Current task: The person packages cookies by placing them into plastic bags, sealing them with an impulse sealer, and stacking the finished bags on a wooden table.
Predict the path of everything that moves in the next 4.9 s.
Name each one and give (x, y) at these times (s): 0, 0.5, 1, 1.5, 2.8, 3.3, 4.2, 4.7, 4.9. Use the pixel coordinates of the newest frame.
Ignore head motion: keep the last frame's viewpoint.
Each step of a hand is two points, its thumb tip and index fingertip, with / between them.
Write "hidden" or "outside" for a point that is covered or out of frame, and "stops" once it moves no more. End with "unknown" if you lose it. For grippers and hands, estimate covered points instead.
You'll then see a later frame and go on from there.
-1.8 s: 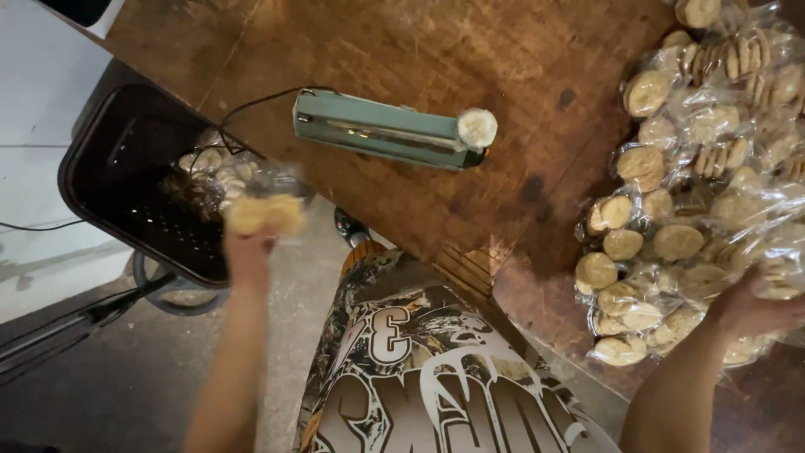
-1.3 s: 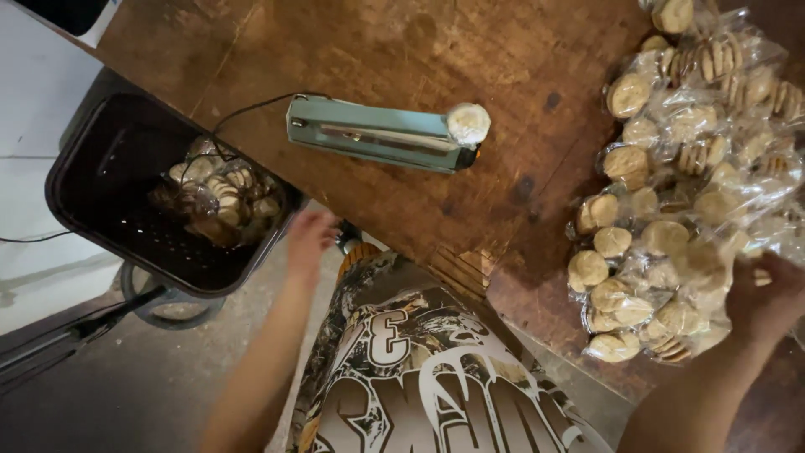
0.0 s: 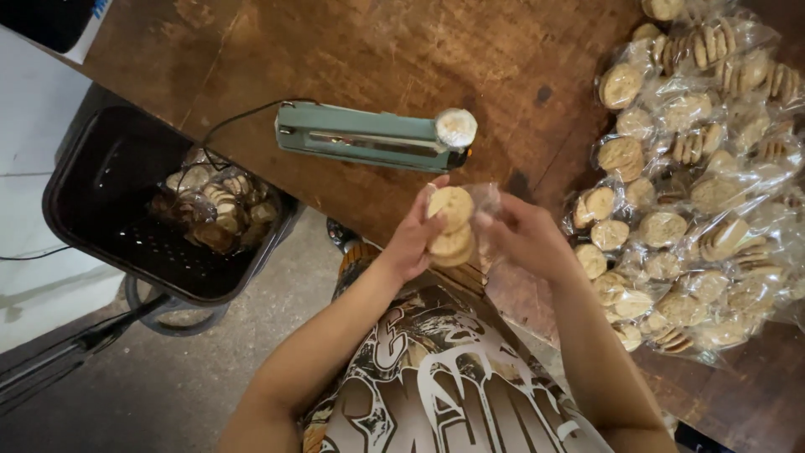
clear bag of cookies: (453, 224) (414, 186) (367, 160) (369, 156) (373, 155) (376, 213) hidden hidden hidden
clear bag of cookies: hidden hidden hidden hidden hidden hidden (513, 196) (471, 205) (475, 216)
left hand: (447, 219)/(446, 184) (420, 182)/(397, 171) (366, 152)/(348, 155) (370, 148)/(354, 150) (380, 154)/(362, 152) (369, 222)/(363, 196) (464, 216)/(466, 186) (454, 219)/(464, 202) (456, 224)/(467, 211)
right hand: (486, 217)/(482, 203) (520, 128)/(523, 108) (436, 108)/(433, 95) (435, 90)/(436, 69) (565, 127)/(584, 98) unknown

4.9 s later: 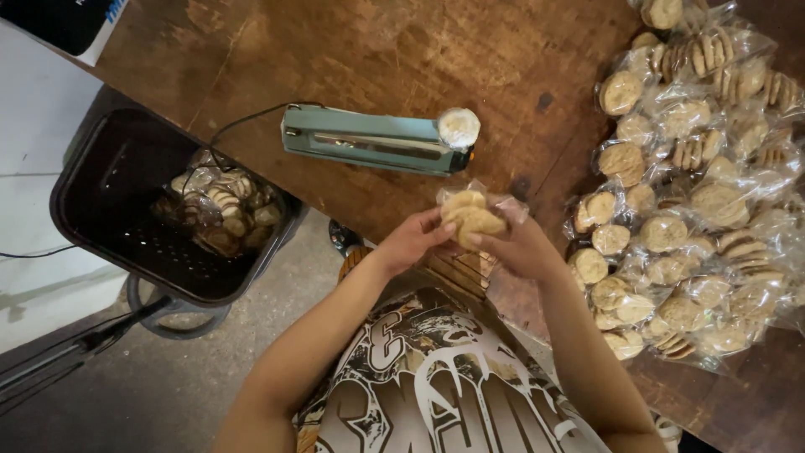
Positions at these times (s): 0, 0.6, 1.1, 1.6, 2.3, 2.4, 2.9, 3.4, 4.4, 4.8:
clear bag of cookies: (472, 218) (476, 206) (459, 229) (454, 227) (407, 174) (391, 168) (378, 172) (376, 171) (401, 172) (382, 212)
clear bag of cookies: (594, 210) (594, 210) (594, 210) (594, 210) (594, 210) (594, 210) (594, 210) (594, 210) (594, 210) (577, 197)
left hand: (453, 226)/(464, 213) (467, 240)/(461, 233) (450, 223)/(470, 215) (449, 219)/(465, 206) (405, 169)/(401, 163) (386, 162)/(382, 156) (371, 163)/(378, 168) (369, 162)/(376, 168) (407, 177)/(394, 165) (387, 228)/(375, 199)
right hand: (471, 236)/(477, 204) (502, 211)/(497, 195) (487, 240)/(478, 225) (484, 209)/(477, 205) (555, 117)/(561, 86) (533, 128)/(531, 90) (431, 94)/(435, 76) (428, 96)/(433, 79) (517, 141)/(531, 123) (527, 207)/(542, 197)

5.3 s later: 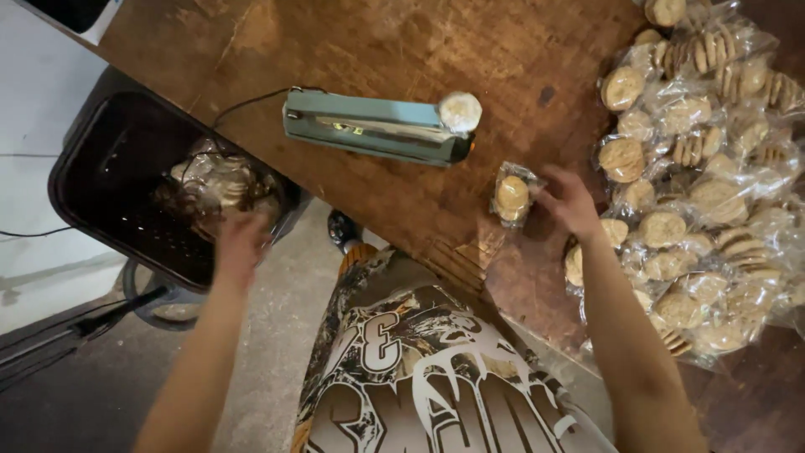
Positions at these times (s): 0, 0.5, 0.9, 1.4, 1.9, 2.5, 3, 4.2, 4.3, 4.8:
clear bag of cookies: (513, 195) (492, 209) (451, 208) (448, 219) (407, 169) (383, 160) (383, 160) (409, 188) (406, 187) (203, 215)
clear bag of cookies: hidden (614, 295) (614, 295) (614, 295) hidden hidden hidden (625, 285) (626, 282) (588, 237)
left hand: (263, 221)/(257, 215) (423, 224)/(427, 205) (449, 216)/(456, 194) (453, 219)/(451, 191) (407, 172)/(390, 161) (382, 161)/(367, 158) (381, 163)/(368, 158) (417, 203)/(397, 176) (414, 204)/(391, 176) (227, 212)/(187, 210)
right hand: (535, 190)/(546, 173) (506, 208)/(514, 221) (481, 215)/(481, 203) (479, 218)/(472, 191) (542, 128)/(549, 102) (432, 96)/(433, 80) (435, 94)/(437, 77) (618, 286)/(655, 288) (618, 288)/(646, 290) (621, 247)/(615, 254)

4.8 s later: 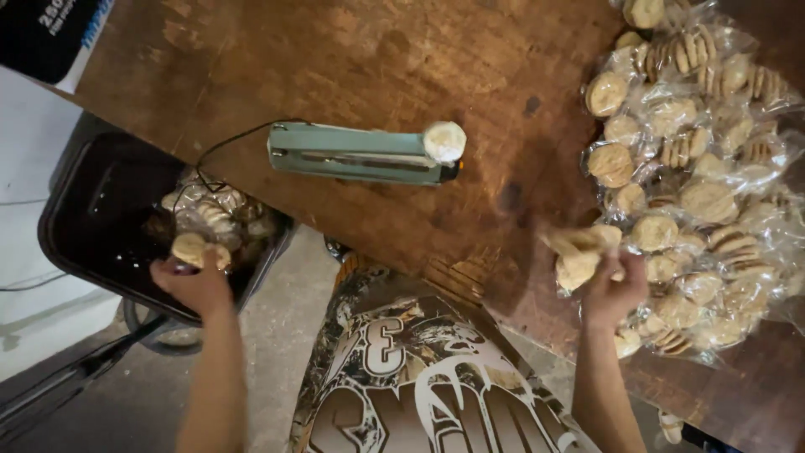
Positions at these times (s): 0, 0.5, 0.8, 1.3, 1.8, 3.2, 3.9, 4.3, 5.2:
teal impulse sealer: (364, 152) (364, 152) (364, 152) (364, 152) (369, 155) (350, 161) stops
black plastic basket: (156, 224) (156, 224) (156, 224) (156, 224) (156, 224) (156, 224) (156, 224) (181, 240) (196, 251)
clear bag of cookies: (579, 244) (452, 243) (440, 236) (388, 192) (371, 185) (361, 188) (241, 263) hidden hidden
left hand: (222, 245)/(183, 247) (449, 234)/(461, 219) (447, 241)/(453, 221) (394, 194)/(375, 181) (379, 183)/(364, 176) (378, 184)/(365, 178) (268, 269)/(262, 260) (298, 289)/(282, 277) (291, 287)/(292, 286)
right hand: (612, 252)/(608, 259) (490, 252)/(489, 238) (476, 245)/(473, 223) (530, 128)/(530, 104) (430, 119)/(420, 92) (455, 119)/(460, 104) (451, 258)/(444, 230) (421, 275)/(422, 259) (463, 305)/(462, 288)

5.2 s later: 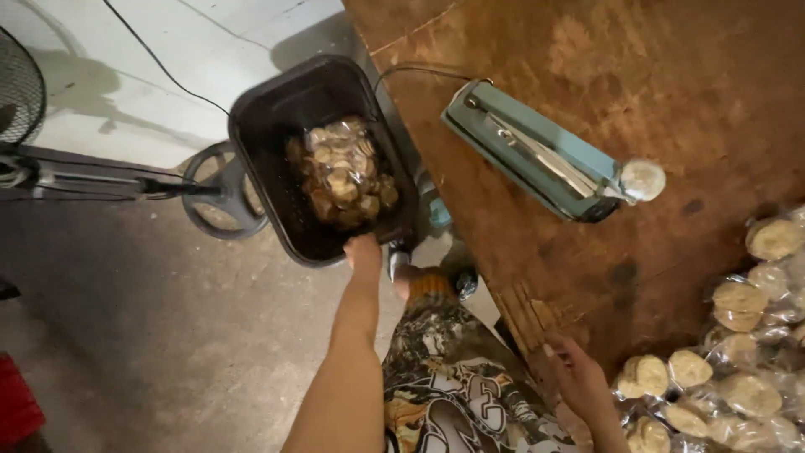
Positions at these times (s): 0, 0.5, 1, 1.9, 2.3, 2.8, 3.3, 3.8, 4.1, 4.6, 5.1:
teal impulse sealer: (538, 151) (538, 151) (538, 151) (538, 151) (538, 151) (538, 151) (538, 151) (538, 151) (550, 180) (563, 176) (572, 177)
black plastic basket: (324, 161) (362, 216) (345, 202) stops
clear bag of cookies: (643, 376) (643, 376) (643, 376) (646, 374) (648, 364) (616, 320) (584, 290) (530, 212) (525, 205) stops
left hand: (371, 240)/(369, 240) (414, 298)/(408, 278) (507, 305)/(506, 282) (510, 315)/(535, 284) (555, 327)/(562, 289) (585, 301)/(594, 284) (583, 290)/(585, 270) (539, 209)/(521, 193) (534, 206)/(507, 196) (537, 204)/(515, 194) (536, 205)/(507, 196)
right hand: (548, 353)/(549, 336) (548, 346)/(552, 330) (655, 370)/(707, 405) (651, 370)/(661, 373) (633, 355)/(627, 348) (641, 325)/(635, 319) (626, 286)/(632, 264) (667, 207)/(683, 176) (632, 181)/(638, 163) (626, 171)/(634, 160) (625, 174)/(640, 152)

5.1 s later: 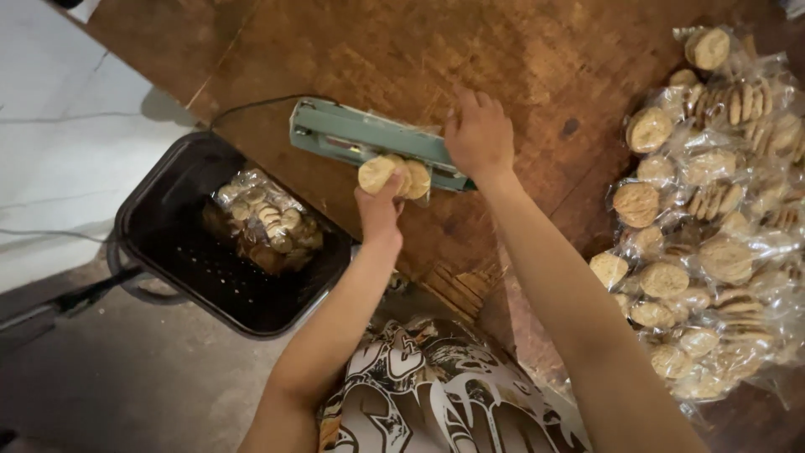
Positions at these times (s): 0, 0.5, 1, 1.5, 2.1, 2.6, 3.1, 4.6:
teal impulse sealer: (381, 143) (391, 190) stops
clear bag of cookies: (394, 176) (405, 174) (411, 247) (274, 254) hidden hidden hidden hidden
clear bag of cookies: (611, 316) (611, 316) (611, 316) (611, 316) (613, 270) (652, 320) (556, 312) (456, 268)
left hand: (399, 174)/(377, 174) (416, 179)/(382, 171) (419, 271)/(395, 236) (303, 271)/(305, 267) (436, 275)/(439, 266) (472, 294)/(475, 277) (522, 293)/(533, 274) (453, 269)/(461, 250)
right hand: (454, 115)/(460, 88) (502, 155)/(516, 134) (463, 250)/(453, 244) (460, 251)/(456, 252) (602, 253)/(621, 234) (666, 318)/(669, 323) (593, 307)/(607, 290) (495, 256)/(479, 236)

